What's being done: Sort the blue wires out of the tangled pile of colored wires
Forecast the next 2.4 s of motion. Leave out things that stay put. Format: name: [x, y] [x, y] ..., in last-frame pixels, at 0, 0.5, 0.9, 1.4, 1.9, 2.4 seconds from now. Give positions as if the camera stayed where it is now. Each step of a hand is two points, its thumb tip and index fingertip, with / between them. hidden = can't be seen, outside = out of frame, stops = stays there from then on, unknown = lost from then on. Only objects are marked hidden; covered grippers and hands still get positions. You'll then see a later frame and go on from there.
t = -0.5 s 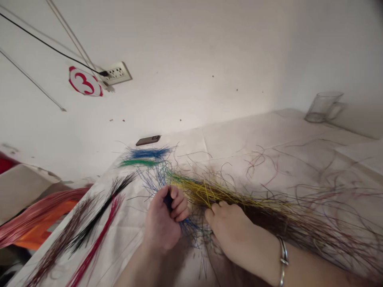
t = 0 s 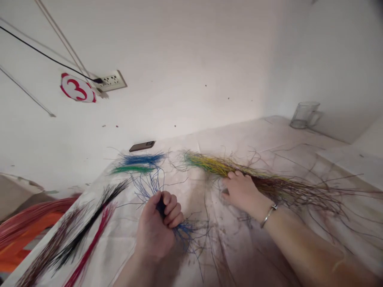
bunch of blue wires: [162, 208] [140, 210] [145, 204] [67, 239] outside outside
left hand: [163, 193]/[165, 207] [135, 198]/[141, 212] [142, 192]/[147, 205] [61, 217]/[67, 232] outside outside
right hand: [223, 194]/[225, 186] [190, 260]/[180, 222] [192, 229]/[188, 204] [211, 193]/[210, 191] [145, 285]/[143, 248] [155, 246]/[154, 225]

